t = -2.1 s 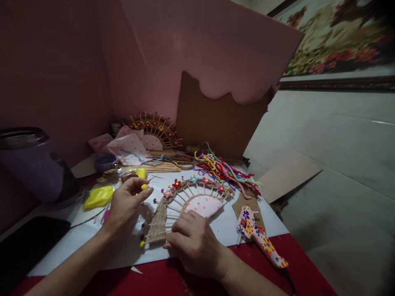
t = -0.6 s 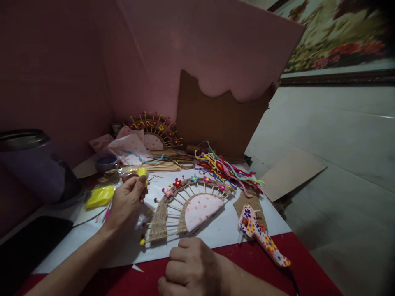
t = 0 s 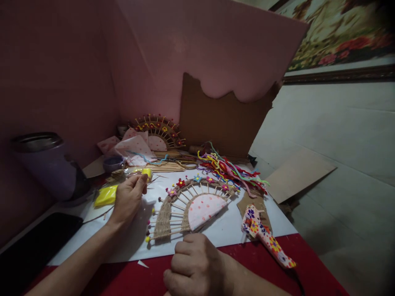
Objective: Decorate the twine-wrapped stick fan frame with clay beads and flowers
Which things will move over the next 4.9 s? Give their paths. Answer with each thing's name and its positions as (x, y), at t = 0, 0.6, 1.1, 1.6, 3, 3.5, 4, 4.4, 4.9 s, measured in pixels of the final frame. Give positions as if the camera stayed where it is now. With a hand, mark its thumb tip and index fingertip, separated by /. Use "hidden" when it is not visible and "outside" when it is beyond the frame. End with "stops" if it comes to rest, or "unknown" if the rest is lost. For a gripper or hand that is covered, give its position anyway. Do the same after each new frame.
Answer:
mint green pipe cleaner: (214, 152) (214, 152) (214, 152) (214, 152) (214, 152) (221, 144) (227, 135) (223, 148) (226, 149)
bunch of colorful pipe cleaners: (230, 170) (230, 170) (230, 170) (230, 170) (230, 170) (230, 170) (230, 170) (230, 170) (221, 166)
left hand: (149, 176)/(149, 186) (149, 188)/(152, 188) (155, 190)/(156, 188) (155, 191)/(157, 186) (155, 192)/(160, 189) (156, 192)/(160, 190) stops
right hand: outside/(180, 281) outside/(183, 280) (156, 284)/(182, 264) (240, 177)/(249, 182) (219, 159)/(220, 157) (223, 146)/(225, 145) (229, 136)/(227, 137) (228, 153)/(225, 149) (229, 178)/(231, 176)

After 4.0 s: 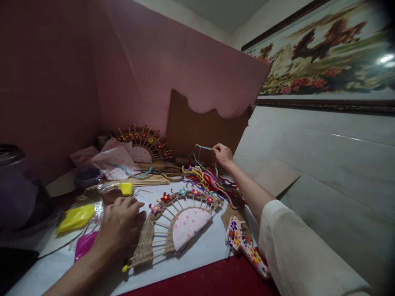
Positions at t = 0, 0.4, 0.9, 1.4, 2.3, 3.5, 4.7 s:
blue pipe cleaner: hidden hidden hidden (218, 172) (189, 137) (135, 208) (170, 203)
mint green pipe cleaner: (212, 150) (208, 162) (211, 162) (211, 162) hidden hidden hidden
bunch of colorful pipe cleaners: (207, 180) (207, 180) (207, 179) (211, 177) (215, 186) stops
left hand: (141, 210)/(145, 208) (142, 211)/(146, 209) (141, 212)/(146, 209) (141, 212)/(146, 209) (143, 212)/(147, 209) (136, 195)/(146, 202) (130, 193)/(131, 199)
right hand: (213, 150)/(212, 150) (213, 167)/(210, 163) (214, 190)/(216, 189) (227, 171)/(225, 171) (205, 150)/(205, 153) (157, 240)/(159, 252) (213, 187)/(216, 200)

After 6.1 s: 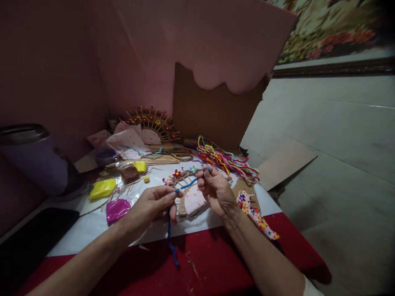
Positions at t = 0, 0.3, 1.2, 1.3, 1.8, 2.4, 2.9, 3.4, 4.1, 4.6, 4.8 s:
blue pipe cleaner: (170, 207) (181, 217) (248, 218) (246, 218) (206, 249) (211, 258) (213, 251) (217, 254) (222, 254) (219, 258) (218, 257)
left hand: (179, 194)/(181, 199) (184, 215)/(195, 205) outside outside (187, 190)/(187, 188) (178, 195)/(177, 196) (180, 195)/(174, 206) (176, 196)/(179, 198) (176, 198)/(179, 200) (177, 198)/(175, 204) (175, 197)/(176, 201)
right hand: (205, 172)/(205, 172) (213, 167)/(214, 169) (233, 156)/(233, 164) (231, 157)/(231, 164) (189, 187)/(191, 189) (183, 198)/(182, 201) (183, 199)/(183, 202) (184, 198)/(184, 204) (185, 199)/(186, 205) stops

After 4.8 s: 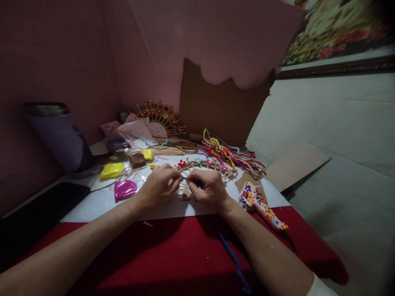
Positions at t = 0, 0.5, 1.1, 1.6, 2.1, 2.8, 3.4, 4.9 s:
blue pipe cleaner: (221, 235) (220, 234) (220, 236) (219, 235) (228, 232) (230, 238) stops

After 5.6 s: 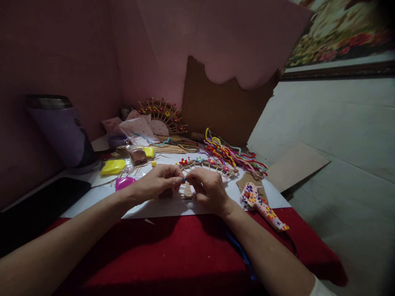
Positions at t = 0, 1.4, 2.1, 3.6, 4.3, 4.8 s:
blue pipe cleaner: (229, 236) (232, 238) (230, 238) (226, 237) (222, 222) (226, 220)
left hand: (189, 179)/(180, 184) (187, 176)/(180, 185) (188, 177)/(179, 185) (182, 174)/(184, 181) (190, 162)/(193, 165) (190, 167)/(190, 171)
right hand: (190, 179)/(187, 184) (192, 179)/(187, 183) (191, 181)/(185, 183) (192, 177)/(188, 179) (198, 163)/(196, 167) (194, 165)/(193, 170)

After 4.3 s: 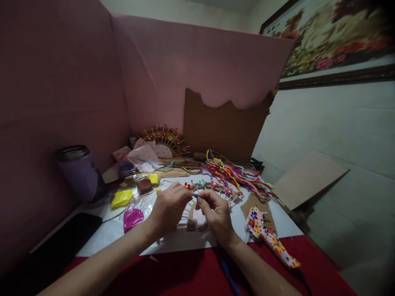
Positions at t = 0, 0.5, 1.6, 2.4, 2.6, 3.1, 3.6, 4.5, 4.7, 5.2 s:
blue pipe cleaner: (223, 265) (227, 263) (224, 260) (214, 253) (214, 257) (212, 254) (213, 261) (214, 266) (208, 269) (213, 270)
left hand: (191, 197)/(194, 199) (191, 202)/(192, 205) (186, 205)/(186, 210) (185, 203)/(187, 206) (186, 205)/(185, 211) (185, 204)/(187, 209) (185, 205)/(186, 212) (186, 207)/(187, 217) (186, 206)/(187, 215) (186, 205)/(189, 210)
right hand: (198, 197)/(197, 201) (195, 200)/(194, 204) (190, 203)/(190, 207) (191, 201)/(191, 205) (190, 202)/(190, 205) (189, 203)/(189, 206) (188, 204)/(189, 209) (189, 207)/(189, 212) (190, 210)/(187, 214) (194, 208)/(190, 209)

